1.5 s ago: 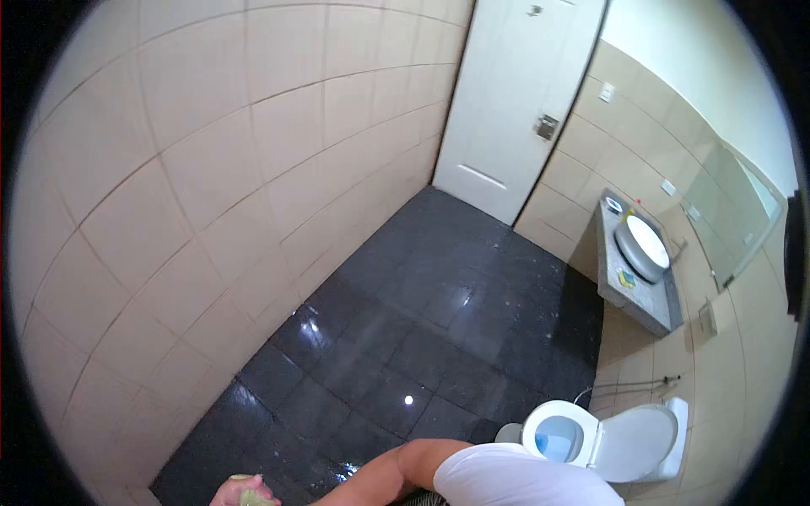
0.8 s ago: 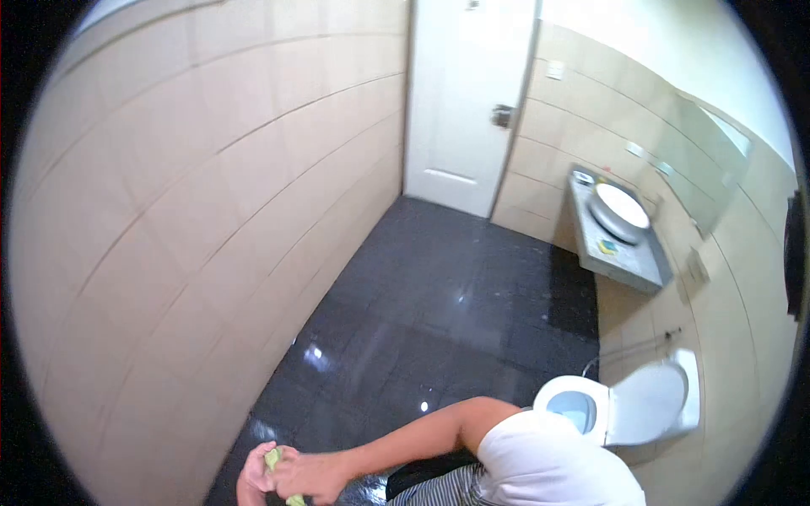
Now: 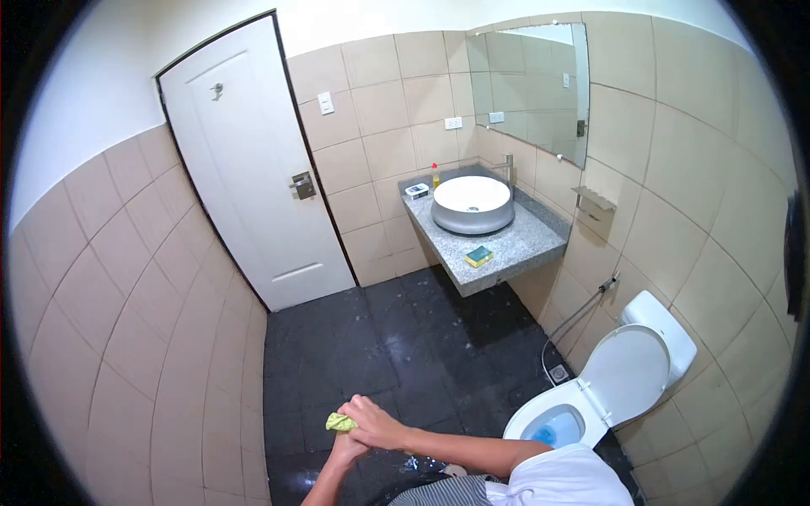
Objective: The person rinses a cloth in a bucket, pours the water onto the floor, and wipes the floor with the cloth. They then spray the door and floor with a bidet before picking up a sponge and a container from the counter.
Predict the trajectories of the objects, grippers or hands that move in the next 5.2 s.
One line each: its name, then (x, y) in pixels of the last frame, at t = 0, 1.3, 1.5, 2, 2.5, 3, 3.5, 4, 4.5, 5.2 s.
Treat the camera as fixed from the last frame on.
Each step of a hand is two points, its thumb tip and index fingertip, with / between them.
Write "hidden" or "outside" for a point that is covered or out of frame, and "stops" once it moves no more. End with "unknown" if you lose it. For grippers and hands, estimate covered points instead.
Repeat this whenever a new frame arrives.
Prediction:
light green cloth: (340, 423) (330, 351) (325, 359) (293, 414) (290, 463) (290, 402) (300, 360) (289, 372) (298, 393) (292, 308)
yellow and green sponge: (478, 257) (478, 257) (478, 257) (478, 257) (478, 257) (478, 257) (473, 261) (411, 201) (413, 206) (418, 208)
left hand: (379, 438)/(367, 406) (279, 303)/(278, 299) (278, 313)/(274, 309) (259, 356)/(257, 363) (262, 406)/(263, 410) (288, 341)/(284, 349) (297, 284)/(291, 293) (274, 283)/(278, 289) (271, 301)/(265, 302) (251, 247)/(250, 243)
right hand: (351, 428)/(343, 409) (281, 276)/(283, 272) (277, 284)/(276, 279) (346, 308)/(347, 302) (417, 325)/(425, 322) (464, 256)/(486, 251) (463, 250)/(476, 243) (407, 196)/(400, 188) (393, 212)/(386, 202) (256, 248)/(255, 248)

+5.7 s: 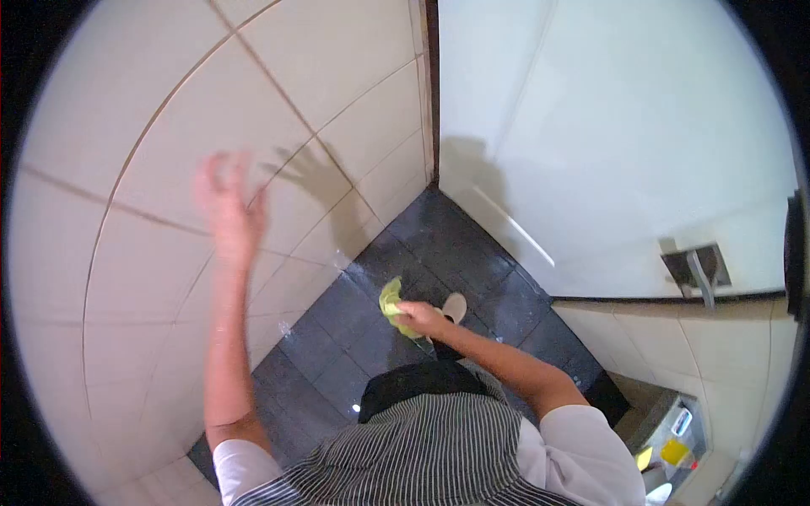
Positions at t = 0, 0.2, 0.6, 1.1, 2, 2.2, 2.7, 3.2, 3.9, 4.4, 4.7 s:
light green cloth: (396, 310) (394, 311) (433, 231) stops
left hand: (256, 184)/(243, 144) (206, 77)/(189, 52) (212, 54)/(200, 37) (208, 53)/(190, 40) outside outside outside (306, 23)/outside (316, 26)/outside (303, 31)/(281, 5) (315, 24)/(295, 10)
right hand: (394, 318)/(392, 306) (394, 286)/(394, 282) (463, 155)/(466, 156) (541, 287)/(540, 292) (508, 412)/(506, 412) (511, 432)/(508, 431) (501, 450)/(499, 448) (566, 404)/(567, 400) (547, 345)/(545, 343) (508, 397)/(505, 396) (527, 417)/(527, 415)

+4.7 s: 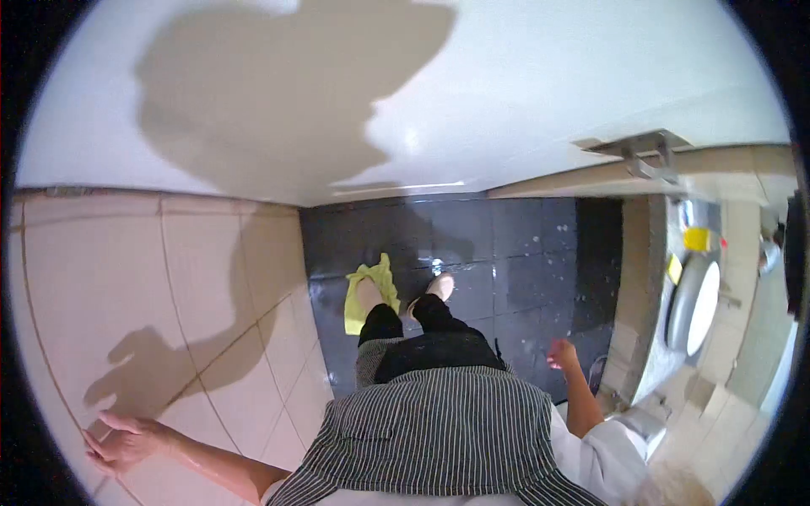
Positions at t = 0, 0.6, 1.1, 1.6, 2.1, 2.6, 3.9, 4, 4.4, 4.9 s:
left hand: (97, 389)/(83, 407) (699, 249)/(714, 251) (752, 186)/(766, 188) (754, 190)/(770, 193) (749, 189)/(767, 191) (744, 177)/(759, 177) (721, 122)/(724, 92) (727, 129)/(734, 103) (747, 186)/(768, 188) (745, 173)/(765, 173)
right hand: (553, 341)/(552, 337) (627, 350)/(634, 346) (659, 332)/(664, 329) stops

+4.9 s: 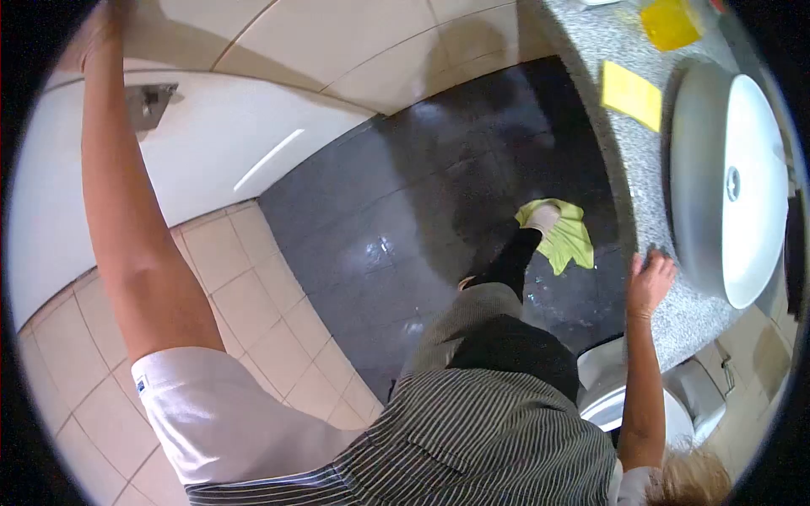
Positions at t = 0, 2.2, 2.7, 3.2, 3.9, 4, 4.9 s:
light green cloth: (561, 233) (561, 233) (436, 327) (450, 384) (425, 487) (426, 495) (557, 480)
right hand: (638, 252)/(653, 248) (382, 350)/(380, 349) (420, 320)/(411, 319) (442, 383)/(440, 383) (404, 486)/(408, 483) (414, 482)/(419, 467) (556, 492)/(561, 492)

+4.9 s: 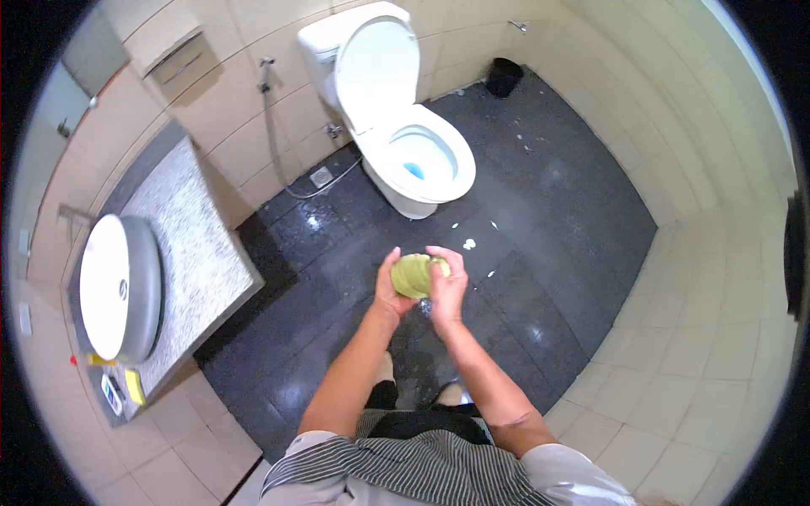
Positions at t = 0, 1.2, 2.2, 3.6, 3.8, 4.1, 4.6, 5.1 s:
light green cloth: (415, 275) hidden (509, 252) (375, 481) (335, 452) (362, 459) (422, 470) (425, 473)
left hand: (395, 248)/(420, 250) (609, 177)/(602, 175) (527, 285)/(517, 263) (382, 495)/(384, 488) (355, 475)/(353, 478) (398, 485)/(389, 489) (443, 477)/(436, 486) (412, 482)/(416, 476)
right hand: (434, 260)/(431, 249) (577, 180)/(577, 173) (539, 274)/(531, 256) (344, 178)/(339, 171) (290, 100)/(289, 104) (258, 75)/(266, 76) (265, 69)/(268, 71) (270, 64)/(269, 63)

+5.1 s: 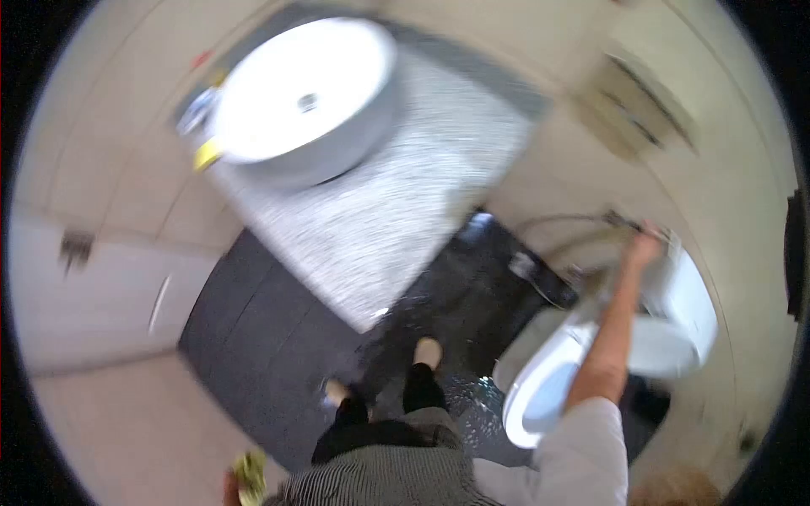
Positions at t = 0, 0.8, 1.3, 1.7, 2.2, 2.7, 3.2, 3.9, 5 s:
light green cloth: (251, 477) (240, 447) (257, 495) outside outside outside outside outside outside
metal bidet sprayer with hose: (643, 230) (375, 356) (105, 389) (80, 363) (67, 332) (62, 340) (60, 350) (65, 363) (127, 344)
left hand: (239, 454)/(245, 452) (236, 454)/(231, 448) (256, 498)/(252, 495) outside outside outside outside outside outside
right hand: (643, 224)/(644, 220) (373, 376)/(388, 354) (114, 385)/(126, 388) (86, 348)/(101, 354) (77, 323)/(92, 327) (74, 330)/(88, 332) (72, 342)/(86, 339) (74, 358)/(89, 352) (135, 338)/(151, 340)

